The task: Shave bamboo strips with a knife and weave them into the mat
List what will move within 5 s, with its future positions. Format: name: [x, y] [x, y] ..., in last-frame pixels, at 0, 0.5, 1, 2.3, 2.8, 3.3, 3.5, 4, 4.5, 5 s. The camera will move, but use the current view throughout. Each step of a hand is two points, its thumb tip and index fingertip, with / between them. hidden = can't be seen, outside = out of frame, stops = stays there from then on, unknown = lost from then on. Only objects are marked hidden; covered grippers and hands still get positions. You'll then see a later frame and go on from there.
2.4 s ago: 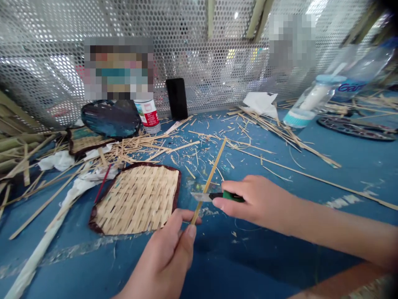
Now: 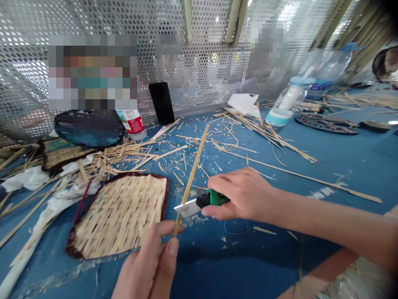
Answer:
thin bamboo strip: hidden [194, 189] [208, 206] [184, 191] [190, 196] [181, 192] [185, 191] [182, 189] [182, 188] [178, 180]
green utility knife: [216, 198] [216, 196] [256, 123] [212, 174] [229, 140] [208, 192] [223, 159] [208, 195] [208, 201] [207, 188]
right hand: [203, 215]/[216, 197] [207, 201]/[217, 188] [248, 117]/[247, 133] [206, 186]/[208, 180] [223, 148]/[226, 148] [204, 188]/[208, 184] [214, 167]/[216, 167] [199, 199]/[201, 193] [199, 212]/[198, 201] [202, 180]/[206, 172]

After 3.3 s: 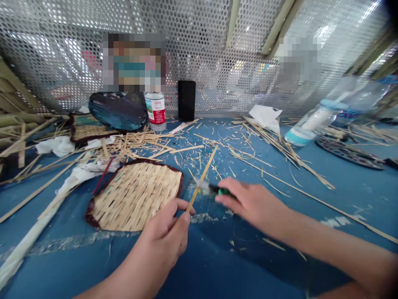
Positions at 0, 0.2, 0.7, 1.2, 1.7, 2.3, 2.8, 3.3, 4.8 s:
thin bamboo strip: [198, 186] [203, 186] [200, 183] [199, 183] [198, 174] [202, 182] [219, 192] [202, 181] [205, 179]
green utility knife: [223, 192] [244, 163] [223, 194] [223, 202] [221, 187] [227, 203] [282, 137] hidden hidden
left hand: [191, 208]/[192, 214] [190, 211]/[194, 217] [191, 210]/[192, 218] [190, 206]/[189, 217] [191, 210]/[189, 214] [191, 212]/[195, 215] [198, 232]/[204, 237] [190, 214]/[196, 224] [194, 215]/[197, 220]
right hand: [221, 188]/[223, 185] [234, 169]/[234, 170] [214, 197]/[214, 192] [215, 208]/[211, 198] [222, 179]/[222, 173] [215, 217]/[213, 205] [271, 134]/[267, 138] [244, 164]/[245, 172] unknown

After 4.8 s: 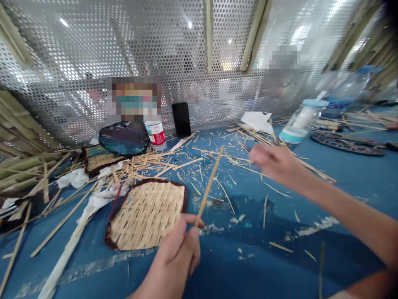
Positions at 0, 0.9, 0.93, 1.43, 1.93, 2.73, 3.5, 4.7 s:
thin bamboo strip: [207, 192] [207, 196] [215, 198] [203, 191] [224, 204] [249, 187] [271, 176] [276, 184]
green utility knife: hidden [231, 174] [240, 157] [227, 196] [264, 136] [265, 157] stops
woven bamboo mat with brown trim: [147, 213] [147, 213] [147, 213] [147, 213] [147, 213] [148, 212] hidden [165, 220]
left hand: [200, 228]/[205, 232] [201, 229]/[203, 232] [204, 234]/[206, 237] [196, 220]/[198, 219] [205, 242]/[212, 245] [198, 234]/[187, 214] unknown

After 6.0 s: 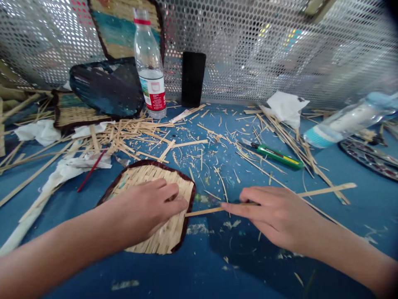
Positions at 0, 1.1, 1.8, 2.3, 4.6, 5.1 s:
thin bamboo strip: [261, 203] [282, 203] [276, 199] [269, 214] [255, 213] [255, 211]
right hand: [250, 210]/[223, 210] [255, 212]/[227, 206] [248, 210]/[224, 202] [248, 227]/[225, 210] [248, 223]/[222, 213] [250, 222]/[226, 212]

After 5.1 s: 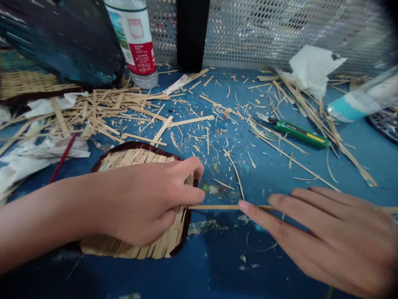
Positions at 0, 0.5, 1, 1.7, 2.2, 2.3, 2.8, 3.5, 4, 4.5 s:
thin bamboo strip: [286, 208] [276, 230] [293, 192] hidden [223, 219] [222, 213] [218, 195] [235, 181] [246, 168] [260, 181]
green utility knife: [297, 132] [297, 132] [297, 132] [297, 132] [267, 119] [271, 117] [242, 151] [288, 116] [234, 178] outside
left hand: [170, 205]/[180, 213] [176, 204]/[180, 213] [182, 212]/[187, 206] unknown
right hand: [276, 220]/[244, 209] [285, 250]/[241, 223] [278, 197]/[247, 189] unknown

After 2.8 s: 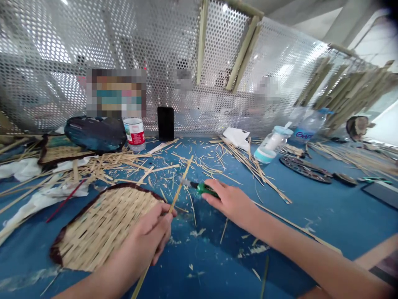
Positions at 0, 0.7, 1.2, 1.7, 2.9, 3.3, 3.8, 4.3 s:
thin bamboo strip: [171, 209] [182, 200] [186, 191] [191, 196] [184, 192] [182, 190] [178, 185] [182, 184]
green utility knife: [206, 189] [230, 163] [202, 212] [271, 141] [213, 193] [229, 163] [205, 190] [201, 194]
left hand: [172, 211]/[175, 216] [173, 215]/[176, 221] [176, 213]/[176, 220] [174, 224]/[176, 232] [172, 213]/[174, 220] [172, 213]/[173, 220] [170, 204]/[170, 213] [172, 208]/[172, 217]
right hand: [206, 194]/[205, 185] [226, 167]/[226, 164] [201, 219]/[205, 209] [263, 141]/[261, 151] [205, 201]/[214, 196] [233, 167]/[237, 170] [200, 200]/[211, 191] [192, 211]/[206, 200]

